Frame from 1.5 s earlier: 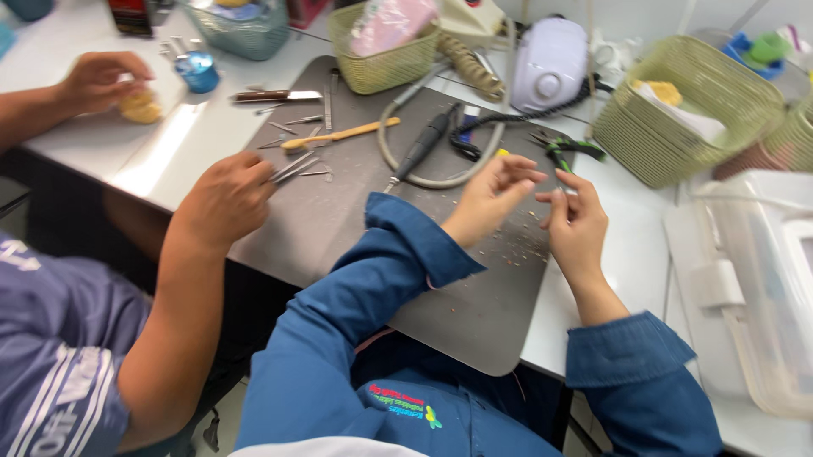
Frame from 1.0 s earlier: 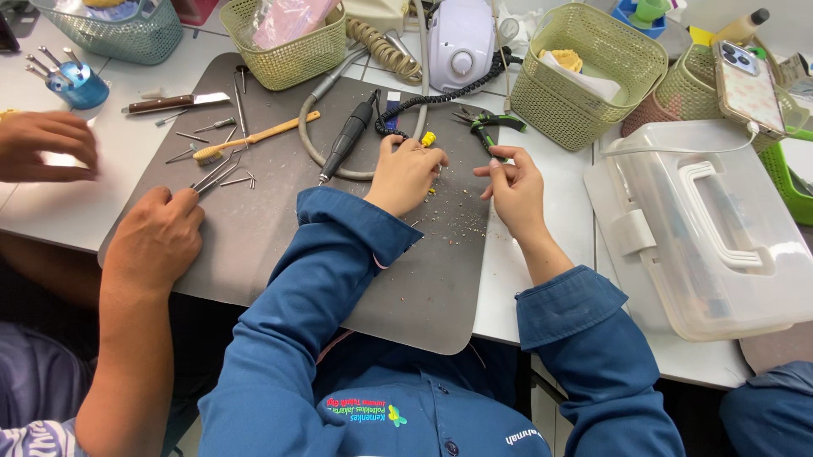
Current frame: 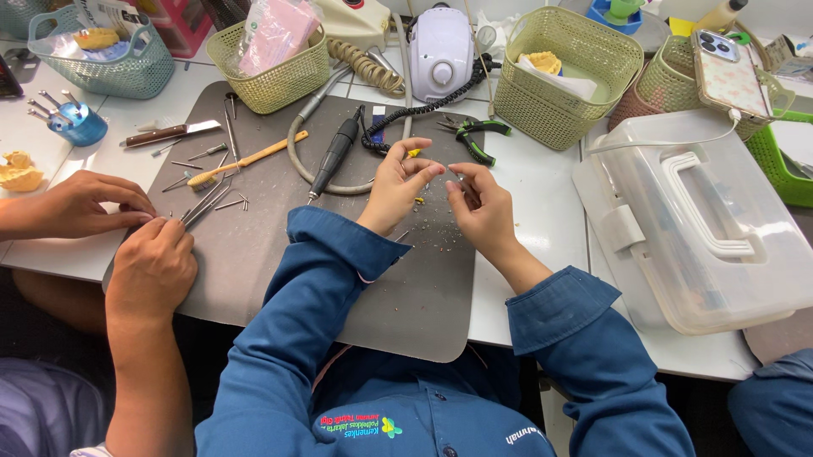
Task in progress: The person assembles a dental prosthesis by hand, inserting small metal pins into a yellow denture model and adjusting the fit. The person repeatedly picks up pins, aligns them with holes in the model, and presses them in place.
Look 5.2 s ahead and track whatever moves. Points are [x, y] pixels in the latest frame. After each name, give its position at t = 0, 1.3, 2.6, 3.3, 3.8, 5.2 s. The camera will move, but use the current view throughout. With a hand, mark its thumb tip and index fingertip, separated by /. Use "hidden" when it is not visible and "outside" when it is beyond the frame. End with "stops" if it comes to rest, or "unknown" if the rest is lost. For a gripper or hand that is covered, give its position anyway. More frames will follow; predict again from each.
left hand: [436, 168]/[429, 140] [443, 186]/[429, 156] [422, 189]/[434, 164] [406, 187]/[424, 173] [408, 191]/[428, 168] [431, 168]/[427, 136]

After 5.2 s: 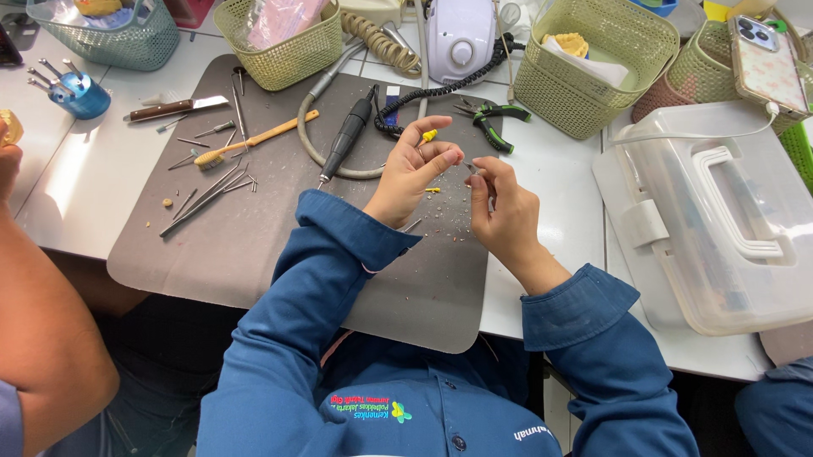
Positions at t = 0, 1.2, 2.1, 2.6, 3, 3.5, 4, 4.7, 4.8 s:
silver metal craft knife: [476, 173] [479, 184] [481, 182] [476, 182] [463, 183] [467, 182] stops
left hand: [451, 156]/[447, 122] [452, 167]/[449, 148] [461, 174]/[455, 149] [457, 172]/[449, 146] [452, 164]/[440, 133] [458, 173]/[447, 140] [458, 174]/[447, 140] [451, 171]/[440, 148] [451, 171]/[439, 148]

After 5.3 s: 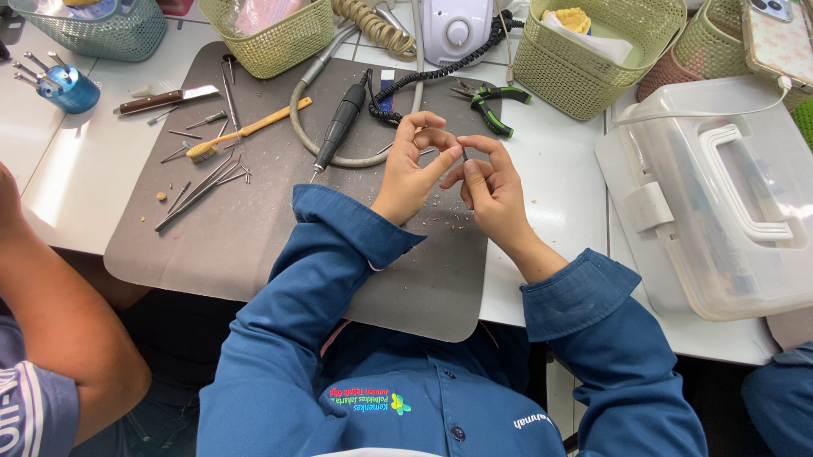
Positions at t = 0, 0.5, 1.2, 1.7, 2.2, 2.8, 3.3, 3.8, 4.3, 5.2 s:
silver metal craft knife: [466, 159] [472, 156] [503, 143] [494, 142] [480, 152] [461, 164] stops
left hand: [456, 152]/[440, 122] [437, 141]/[435, 127] [441, 192]/[438, 184] [447, 166]/[443, 157] [447, 134]/[437, 109] [442, 135]/[424, 109] [449, 147]/[432, 120] [453, 155]/[437, 125] stops
right hand: [468, 164]/[459, 143] [469, 159]/[458, 144] [494, 142]/[488, 130] [484, 146]/[480, 130] [466, 155]/[463, 135] [461, 175]/[465, 145] [464, 172]/[472, 142] stops

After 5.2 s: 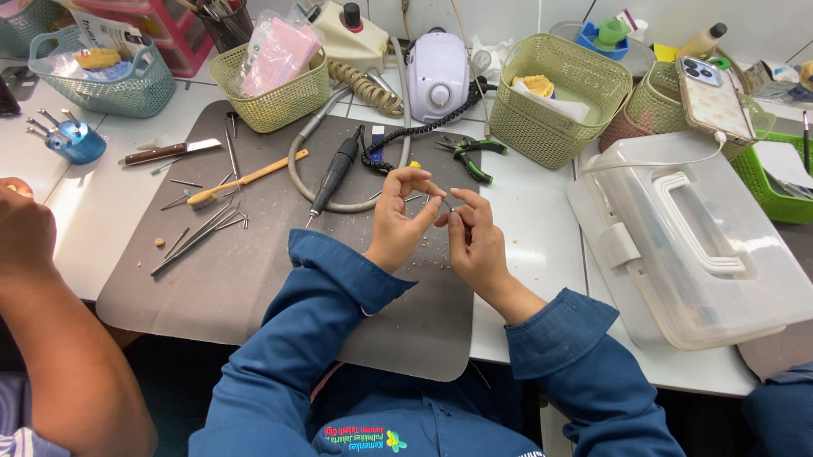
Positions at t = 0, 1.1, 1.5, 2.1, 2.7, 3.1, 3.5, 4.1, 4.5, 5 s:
silver metal craft knife: [452, 209] [450, 211] [453, 211] [451, 211] [452, 207] [451, 211] [457, 200] [485, 190] [470, 196] [483, 241]
left hand: [437, 201]/[425, 174] [437, 204]/[419, 176] [436, 203]/[415, 180] [438, 201]/[412, 182] [439, 199]/[413, 180] [437, 198]/[414, 175] [428, 189]/[418, 176] [424, 214]/[431, 204] [423, 233]/[432, 232] [413, 216]/[424, 220]
right hand: [453, 215]/[458, 190] [452, 217]/[452, 191] [452, 216]/[451, 191] [450, 215]/[450, 191] [453, 214]/[451, 191] [451, 214]/[450, 190] [459, 207]/[457, 187] [484, 201]/[491, 167] [465, 228]/[460, 216] [443, 275]/[443, 267]

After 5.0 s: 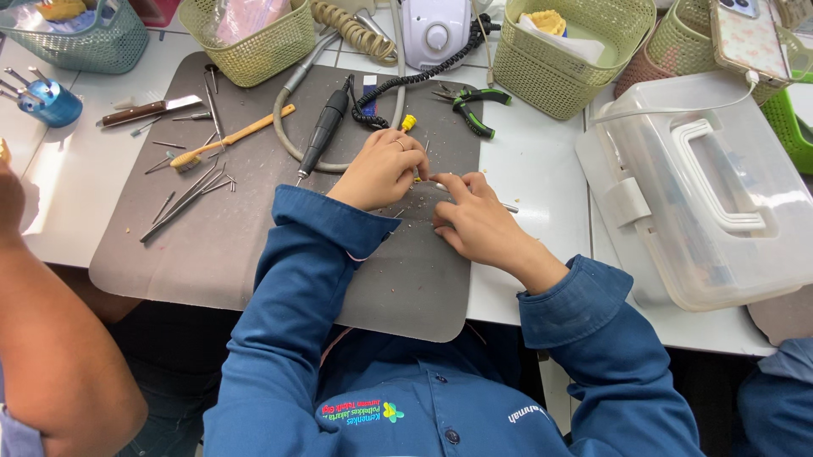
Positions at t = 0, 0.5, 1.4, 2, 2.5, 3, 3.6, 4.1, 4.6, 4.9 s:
silver metal craft knife: [483, 198] [463, 197] [481, 158] [467, 163] [453, 167] [453, 173] [437, 162] [466, 177] stops
left hand: [408, 173]/[420, 177] [403, 169]/[409, 168] [443, 180]/[441, 175] [437, 161]/[439, 157] [439, 165]/[439, 158] [438, 164]/[436, 159] [452, 249]/[451, 242] [442, 246]/[437, 241] [441, 243]/[430, 238] [430, 229]/[425, 225]
right hand: [441, 235]/[441, 227] [423, 222]/[426, 214] [454, 174]/[456, 171] [468, 172]/[471, 162] [456, 176]/[462, 154] [459, 179]/[463, 156] [456, 174]/[445, 161] [363, 181]/[368, 160] [365, 186]/[368, 177] [363, 185]/[365, 178]

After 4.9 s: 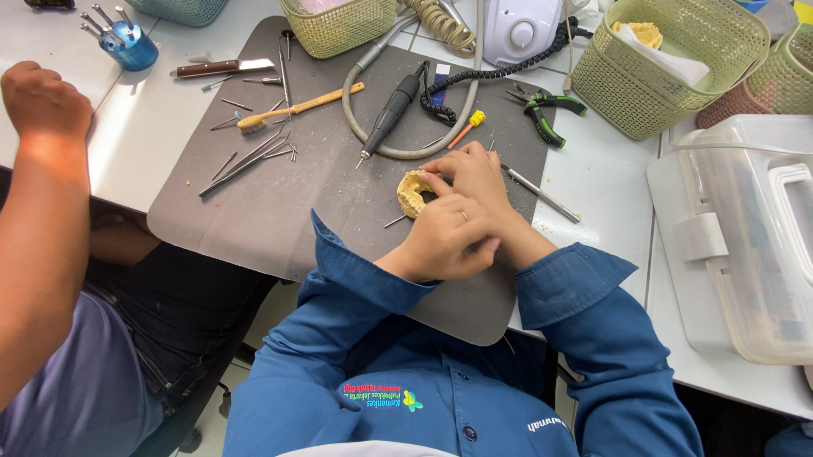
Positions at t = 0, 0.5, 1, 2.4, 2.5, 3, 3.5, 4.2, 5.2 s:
yellow dental model: [412, 192] [415, 189] [427, 166] [498, 292] [509, 304] [488, 251] [490, 251] [489, 287] [504, 297]
left hand: [493, 239]/[490, 234] [395, 158]/[393, 155] [433, 164]/[423, 142] [501, 335]/[507, 316] [505, 333]/[508, 306] [487, 267]/[490, 196] [463, 260]/[476, 181] [504, 308]/[485, 215] [509, 303]/[503, 291]
right hand: [422, 181]/[425, 174] [424, 195]/[429, 171] [438, 175]/[447, 150] [508, 346]/[526, 340] [509, 351]/[530, 342] [475, 260]/[523, 257] [477, 260]/[523, 239] [511, 323]/[538, 310] [521, 351]/[530, 339]

